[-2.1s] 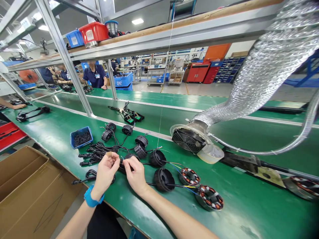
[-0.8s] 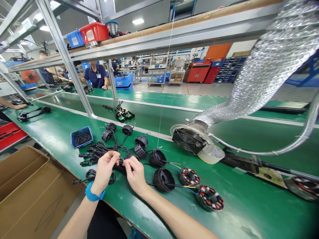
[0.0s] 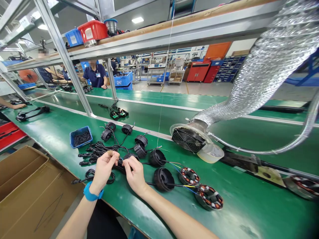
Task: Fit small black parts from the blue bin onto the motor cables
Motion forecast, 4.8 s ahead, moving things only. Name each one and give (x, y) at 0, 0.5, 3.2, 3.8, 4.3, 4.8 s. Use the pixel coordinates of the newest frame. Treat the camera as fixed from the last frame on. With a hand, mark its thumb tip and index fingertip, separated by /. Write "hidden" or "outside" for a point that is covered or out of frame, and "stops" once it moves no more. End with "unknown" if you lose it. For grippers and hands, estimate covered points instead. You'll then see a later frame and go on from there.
black motor cable: (120, 162) (120, 161) (122, 147) (127, 168) (127, 171) (127, 171)
black motor housing with cable: (141, 141) (141, 141) (141, 141) (137, 135) (135, 129) hidden
left hand: (118, 154)/(117, 156) (118, 157)/(119, 153) (126, 149)/(121, 148) (126, 163)/(126, 162) (126, 165)/(125, 167) (124, 164)/(124, 169)
right hand: (125, 162)/(123, 167) (125, 162)/(124, 167) (126, 152)/(127, 144) (141, 129)/(145, 125) (139, 121)/(143, 119) unknown

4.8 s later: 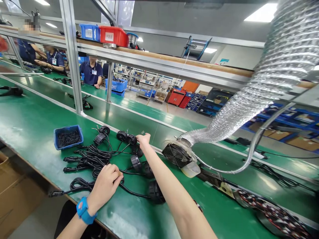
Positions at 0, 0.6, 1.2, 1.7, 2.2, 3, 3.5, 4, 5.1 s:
black motor cable: (121, 183) (121, 183) (121, 178) (104, 183) stops
black motor housing with cable: (122, 136) (120, 135) (130, 140) stops
left hand: (122, 174)/(119, 180) (121, 174)/(119, 179) (120, 177)/(122, 178) (78, 135)/(75, 135) (78, 136)/(74, 134) (75, 134)/(73, 133) unknown

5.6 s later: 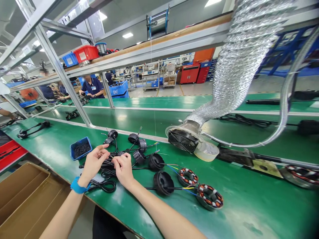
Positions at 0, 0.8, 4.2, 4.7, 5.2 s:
left hand: (109, 152)/(107, 145) (109, 150)/(106, 144) (115, 128)/(112, 126) (114, 138)/(110, 134) (110, 137)/(107, 136)

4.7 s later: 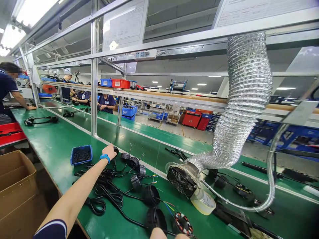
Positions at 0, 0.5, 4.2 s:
black motor housing with cable: (115, 151) (113, 150) (108, 156)
left hand: (115, 153)/(112, 148) (112, 151)/(109, 149) (105, 161)/(103, 156)

